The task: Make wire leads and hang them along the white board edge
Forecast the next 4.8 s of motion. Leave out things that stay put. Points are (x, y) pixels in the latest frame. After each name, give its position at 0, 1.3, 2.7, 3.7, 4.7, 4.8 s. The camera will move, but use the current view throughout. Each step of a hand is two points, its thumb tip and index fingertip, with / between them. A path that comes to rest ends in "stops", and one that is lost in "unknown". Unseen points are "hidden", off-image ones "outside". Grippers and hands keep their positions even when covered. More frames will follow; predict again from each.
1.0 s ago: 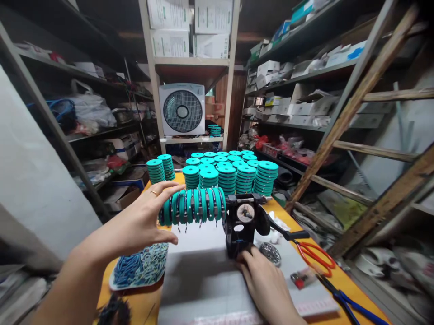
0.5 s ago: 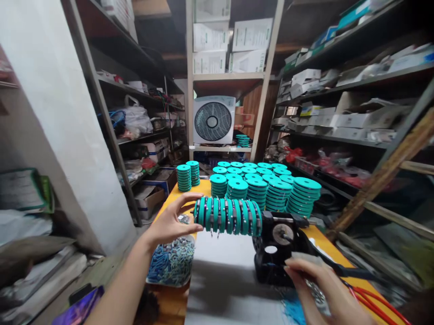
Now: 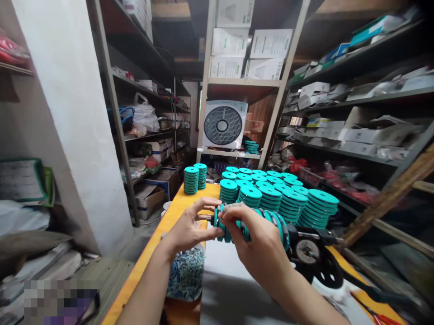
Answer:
row of teal wire spools on winder spindle: (250, 226) (246, 226) (252, 225) (260, 226) (256, 225) (255, 225)
left hand: (222, 232)/(221, 207) (222, 238)/(221, 205) (233, 243)/(234, 207) (286, 246)/(273, 212) (284, 244)/(271, 214) (282, 245)/(272, 214)
right hand: (230, 218)/(226, 220) (229, 226)/(226, 232) (313, 322)/(307, 322) (309, 228)/(307, 232) (300, 224)/(297, 230) (300, 226)/(295, 231)

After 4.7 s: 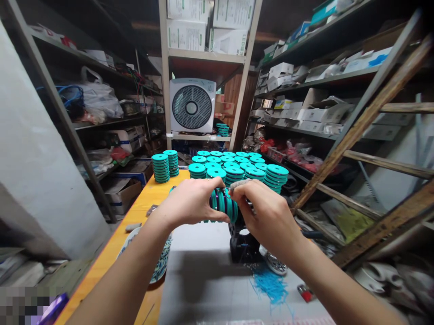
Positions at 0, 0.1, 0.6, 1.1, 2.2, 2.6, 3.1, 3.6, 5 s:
left hand: (230, 217)/(222, 192) (228, 218)/(223, 192) (227, 218)/(221, 192) (227, 218)/(222, 191) (232, 221)/(223, 188) (231, 201)/(219, 183) (206, 198)/(204, 186) (219, 222)/(208, 178) (212, 223)/(208, 190)
right hand: (241, 198)/(238, 203) (241, 199)/(238, 204) (242, 206)/(238, 212) (240, 211)/(237, 215) (258, 270)/(253, 273) (254, 267)/(248, 270) (252, 271)/(247, 275) (260, 248)/(256, 245) (215, 203)/(214, 204)

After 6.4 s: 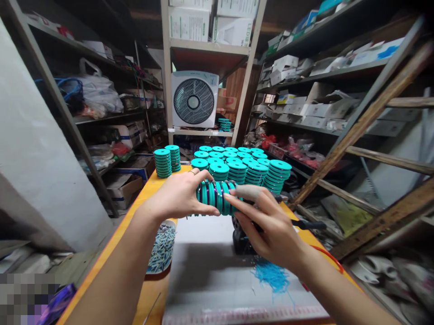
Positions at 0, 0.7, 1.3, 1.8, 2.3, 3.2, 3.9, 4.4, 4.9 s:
left hand: (220, 212)/(212, 182) (211, 210)/(201, 181) (210, 210)/(200, 186) (208, 206)/(200, 186) (206, 213)/(201, 185) (207, 208)/(199, 186) (202, 209)/(193, 182) stops
right hand: (241, 216)/(227, 199) (255, 284)/(255, 287) (211, 189)/(204, 187) (204, 191)/(200, 189) (205, 194)/(203, 195) (214, 209)/(202, 200) (250, 259)/(250, 260) (250, 258)/(250, 258) (243, 226)/(243, 217)

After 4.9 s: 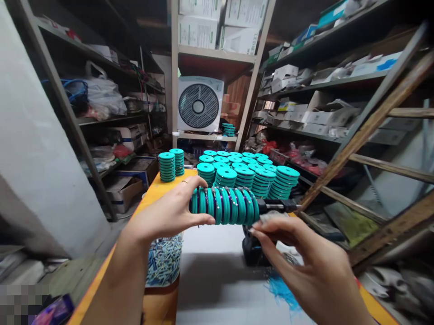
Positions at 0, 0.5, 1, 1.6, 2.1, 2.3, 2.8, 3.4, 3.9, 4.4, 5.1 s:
left hand: (216, 219)/(207, 191) (213, 220)/(208, 192) (213, 222)/(208, 193) (209, 219)/(208, 193) (206, 219)/(207, 193) (211, 224)/(207, 194) (211, 222)/(208, 193) (243, 226)/(239, 184) (257, 221)/(248, 181) (261, 221)/(252, 190) (262, 219)/(252, 191)
right hand: (266, 239)/(267, 229) (220, 204)/(222, 201) (218, 206)/(218, 204) (213, 218)/(216, 215) (211, 227)/(206, 220) (223, 210)/(212, 199) (232, 231)/(213, 208) (275, 277)/(270, 277) (271, 268)/(266, 269) (278, 205)/(278, 197) (271, 205)/(271, 200)

